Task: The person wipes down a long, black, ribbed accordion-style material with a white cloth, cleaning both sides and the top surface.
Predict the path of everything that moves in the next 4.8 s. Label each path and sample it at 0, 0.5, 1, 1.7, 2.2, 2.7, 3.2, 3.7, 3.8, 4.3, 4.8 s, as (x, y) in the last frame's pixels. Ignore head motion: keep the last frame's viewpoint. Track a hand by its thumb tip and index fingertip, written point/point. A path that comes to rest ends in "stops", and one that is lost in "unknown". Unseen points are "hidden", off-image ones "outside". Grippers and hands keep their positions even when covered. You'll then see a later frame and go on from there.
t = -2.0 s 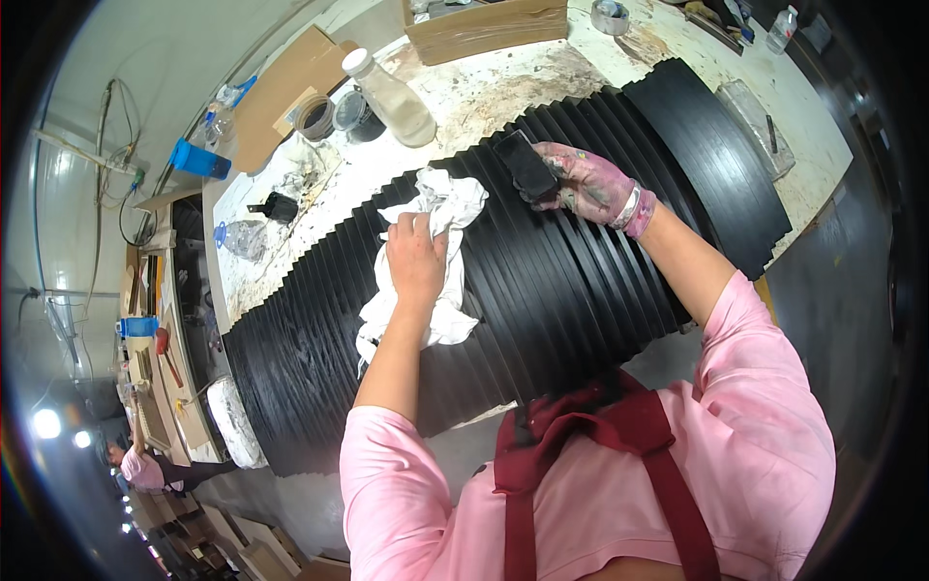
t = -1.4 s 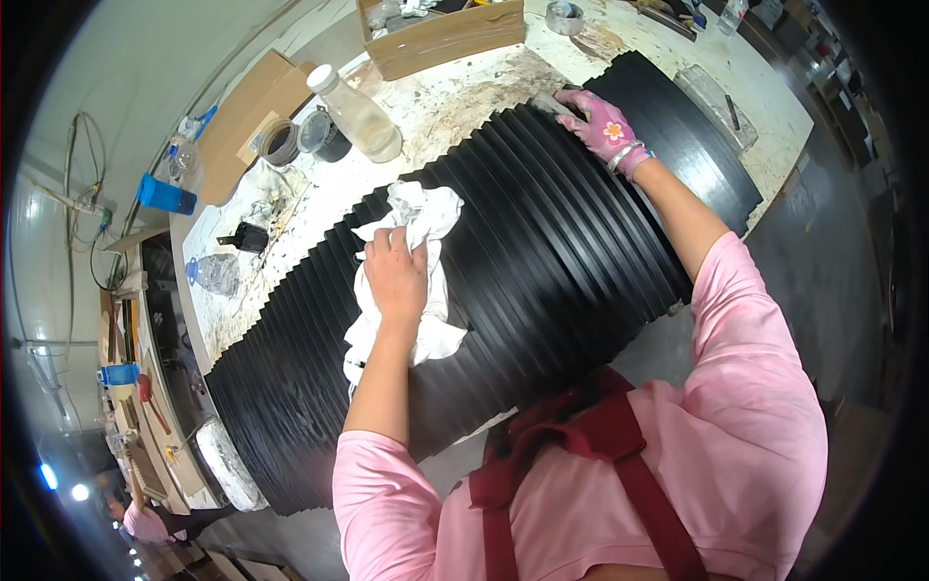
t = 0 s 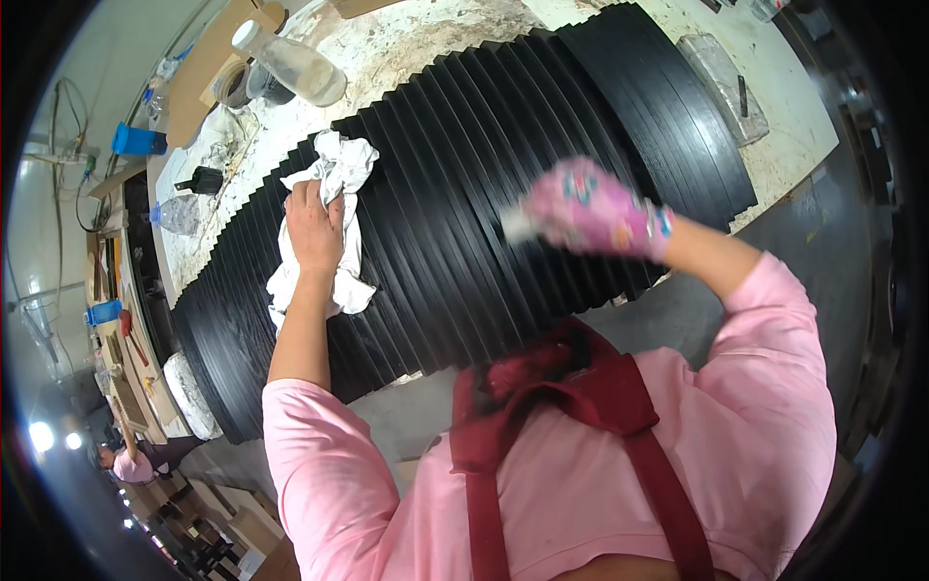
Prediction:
small gray and black pad: (521, 224) (507, 236) (490, 169) (476, 159) (463, 98) (453, 65) (437, 130) (461, 59) (455, 111) (480, 227) (449, 222)
right hand: (546, 229)/(527, 210) (526, 244)/(508, 224) (507, 160)/(491, 131) (498, 171)/(491, 151) (482, 113)/(479, 97) (460, 84)/(459, 78) (449, 132)/(443, 118) (472, 73)/(470, 48) (474, 132)/(469, 106) (505, 245)/(484, 218) (473, 220)/(459, 207)

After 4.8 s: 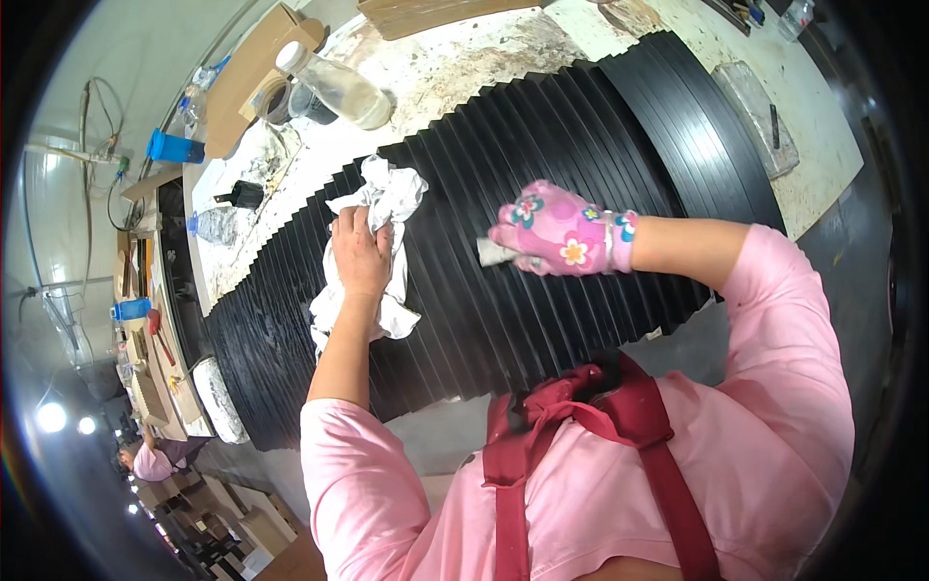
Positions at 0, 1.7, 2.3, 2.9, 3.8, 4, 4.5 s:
white cloth: (379, 240) (378, 235) (382, 227) (376, 232) (418, 199) stops
small gray and black pad: (496, 251) (529, 325) (573, 199) (553, 376) (596, 63) (558, 133) (563, 120)
left hand: (382, 228)/(367, 209) (384, 215)/(368, 199) (389, 203)/(372, 188) (383, 205)/(364, 187) (417, 180)/(414, 145) stops
right hand: (520, 250)/(507, 237) (546, 337)/(531, 316) (580, 228)/(580, 196) (575, 371)/(569, 352) (597, 80)/(602, 65) (578, 135)/(580, 121) (578, 126)/(570, 111)

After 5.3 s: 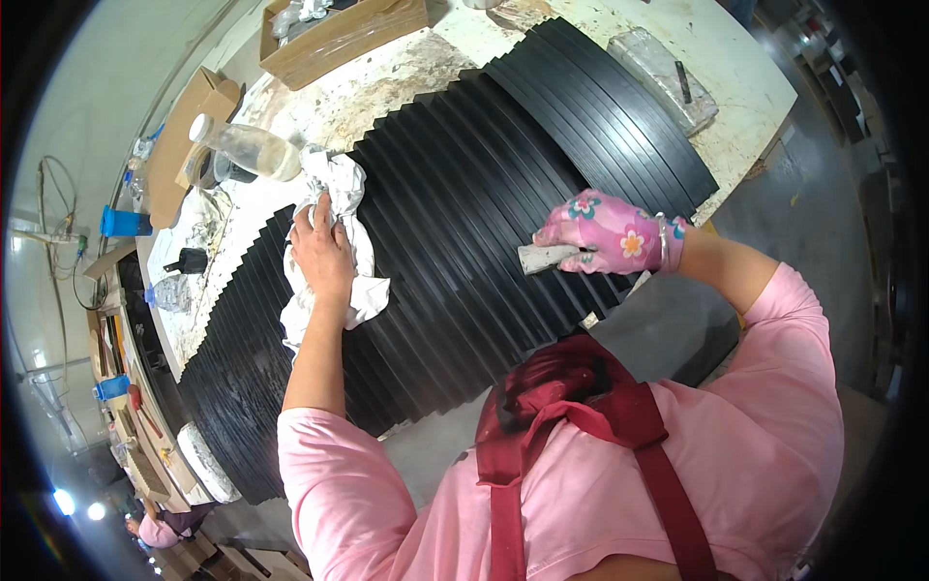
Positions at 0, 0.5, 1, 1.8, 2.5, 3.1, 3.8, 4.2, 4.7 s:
white cloth: (334, 240) (334, 239) (333, 236) (353, 218) stops
small gray and black pad: (544, 259) (564, 290) (600, 327) (567, 29) (505, 107) (645, 250) (569, 27) (556, 24) (521, 61)
left hand: (337, 225)/(324, 194) (334, 222)/(323, 190) (332, 214)/(321, 185) (369, 201)/(354, 174) (367, 207)/(352, 176) stops
right hand: (558, 255)/(534, 224) (579, 276)/(561, 250) (618, 338)/(604, 306) (572, 40)/(573, 25) (523, 104)/(513, 89) (653, 233)/(640, 219) (589, 43)/(573, 35) (560, 36)/(557, 29) (535, 68)/(527, 61)

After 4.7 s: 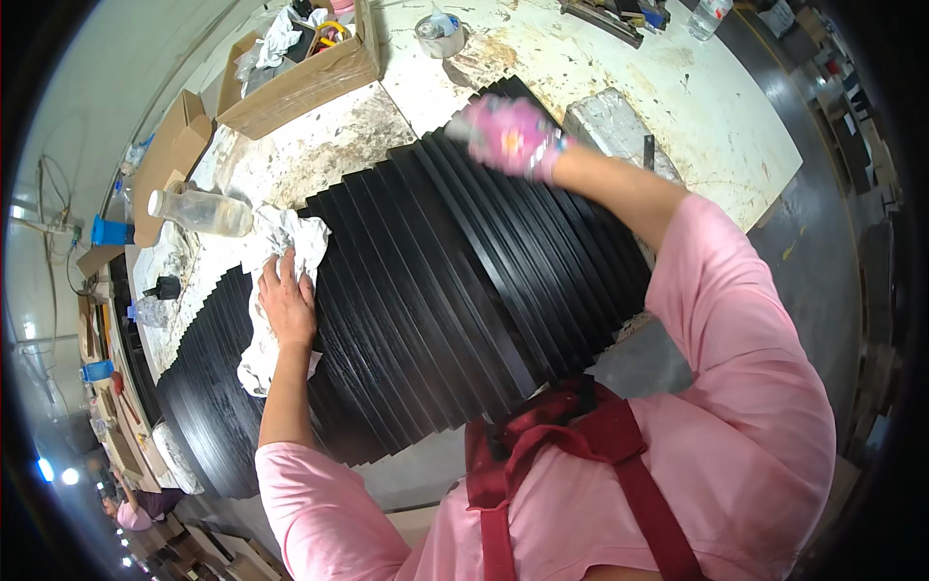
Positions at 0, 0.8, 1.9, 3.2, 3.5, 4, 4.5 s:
white cloth: (285, 288) (284, 290) (281, 288) (357, 256) (364, 246) stops
small gray and black pad: (463, 131) (498, 169) (540, 201) (559, 356) (562, 108) (540, 107) (557, 225)
left hand: (301, 278)/(289, 248) (300, 279)/(286, 250) (297, 275)/(285, 248) (374, 233)/(364, 201) (387, 242)/(378, 208) stops
right hand: (476, 140)/(472, 128) (506, 163)/(511, 149) (558, 206)/(548, 179) (583, 366)/(565, 337) (573, 127)/(575, 122) (545, 120)/(542, 129) (568, 219)/(558, 200)

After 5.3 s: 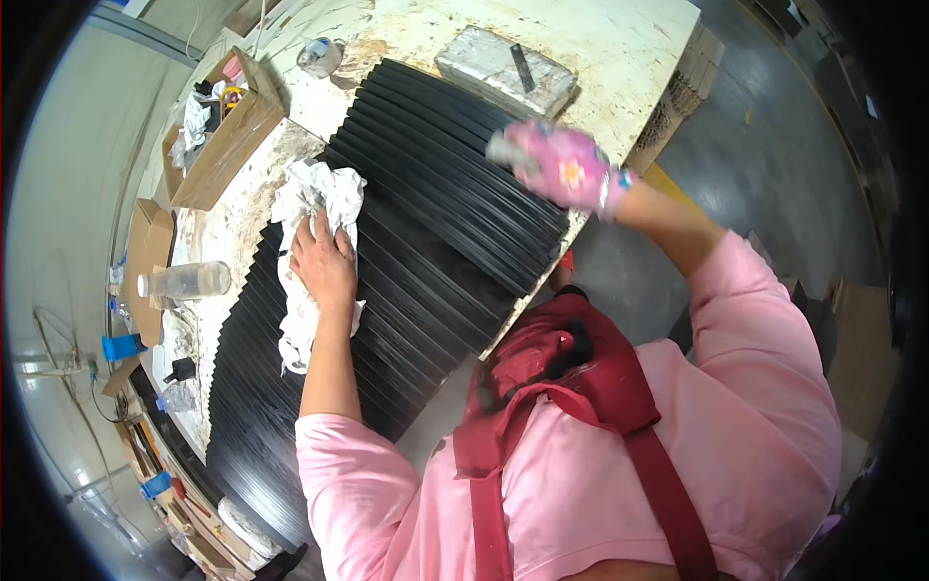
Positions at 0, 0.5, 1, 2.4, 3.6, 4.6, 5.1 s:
white cloth: (318, 254) (316, 256) (315, 255) (317, 256) (318, 251) (506, 180) (511, 198)
small gray and black pad: (504, 151) (548, 149) (528, 252) (530, 168) (454, 275) (424, 88) (377, 97)
left hand: (339, 234)/(320, 211) (336, 231)/(317, 211) (336, 231)/(317, 210) (336, 231)/(317, 210) (339, 235)/(320, 212) (580, 165)/(564, 151) (584, 182)/(566, 164)
right hand: (521, 168)/(513, 149) (561, 167)/(552, 145) (547, 257)/(540, 224) (552, 210)/(550, 173) (475, 272)/(444, 251) (438, 78)/(414, 90) (378, 92)/(375, 98)

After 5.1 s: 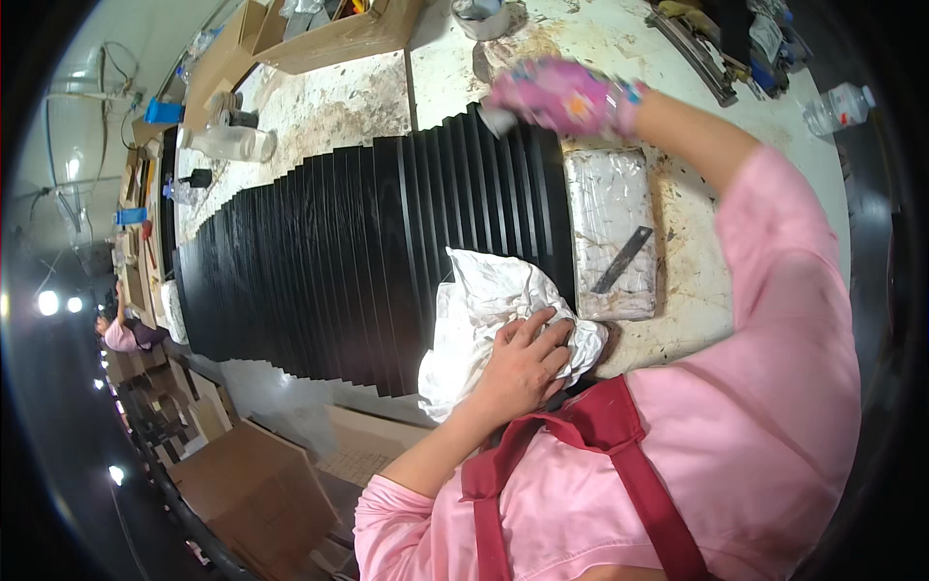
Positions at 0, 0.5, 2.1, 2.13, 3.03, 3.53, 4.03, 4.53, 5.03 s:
white cloth: (501, 331) (427, 355) (366, 382) (365, 382) (358, 402) (353, 396) (343, 388) (335, 391) (320, 376)
small gray and black pad: (498, 118) (486, 224) (359, 256) (351, 229) (348, 123) (290, 259) (294, 261) (343, 154) (291, 152)
left hand: (560, 378)/(564, 357) (432, 383)/(412, 359) (349, 361)/(338, 355) (349, 361)/(338, 355) (336, 391)/(330, 380) (342, 382)/(343, 370) (339, 380)/(339, 365) (337, 382)/(336, 369) (331, 381)/(335, 368)
right hand: (501, 115)/(497, 115) (492, 217)/(481, 212) (378, 254)/(363, 258) (376, 241)/(359, 244) (352, 133)/(342, 112) (305, 267)/(287, 252) (300, 281)/(288, 263) (339, 168)/(342, 140) (288, 167)/(287, 152)

